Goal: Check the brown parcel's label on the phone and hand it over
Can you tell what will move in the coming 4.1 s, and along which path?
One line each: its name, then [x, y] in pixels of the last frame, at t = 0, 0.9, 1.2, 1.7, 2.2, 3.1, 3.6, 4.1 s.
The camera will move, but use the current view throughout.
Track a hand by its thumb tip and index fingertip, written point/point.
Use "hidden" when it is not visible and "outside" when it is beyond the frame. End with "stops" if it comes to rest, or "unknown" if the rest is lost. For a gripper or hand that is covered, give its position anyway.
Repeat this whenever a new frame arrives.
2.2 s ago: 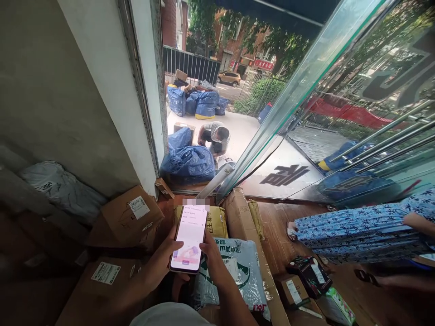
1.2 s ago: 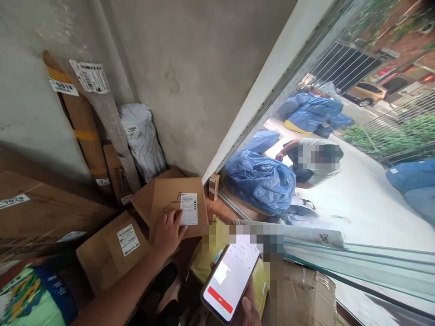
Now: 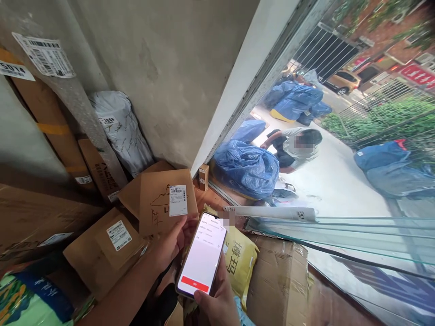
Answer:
smartphone: [203, 254] [197, 262] [198, 260] [194, 260] [204, 255] [201, 248] [197, 246] [191, 251]
left hand: [187, 215]/[197, 217] [193, 226]/[202, 227] [192, 246]/[204, 229] [191, 224]/[194, 236] [173, 221]/[171, 214] unknown
right hand: [200, 293]/[211, 242] [190, 307]/[204, 246] [192, 306]/[204, 246] [189, 305]/[200, 245] [198, 287]/[207, 241] [198, 273]/[205, 235] [191, 272]/[201, 233] [207, 261]/[191, 243]

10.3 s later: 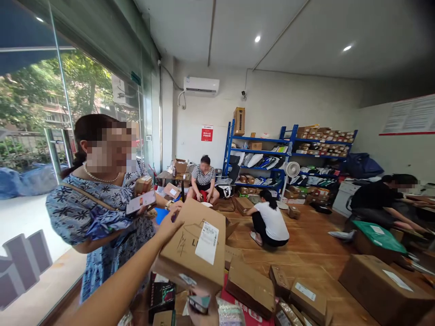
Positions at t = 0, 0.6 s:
smartphone: [199, 302] [150, 316]
brown cardboard parcel with white label and black drawing: [194, 244] [181, 193]
left hand: [182, 221]/[179, 210] [120, 304]/[136, 295]
right hand: [203, 274]/[194, 276] [174, 282]/[135, 307]

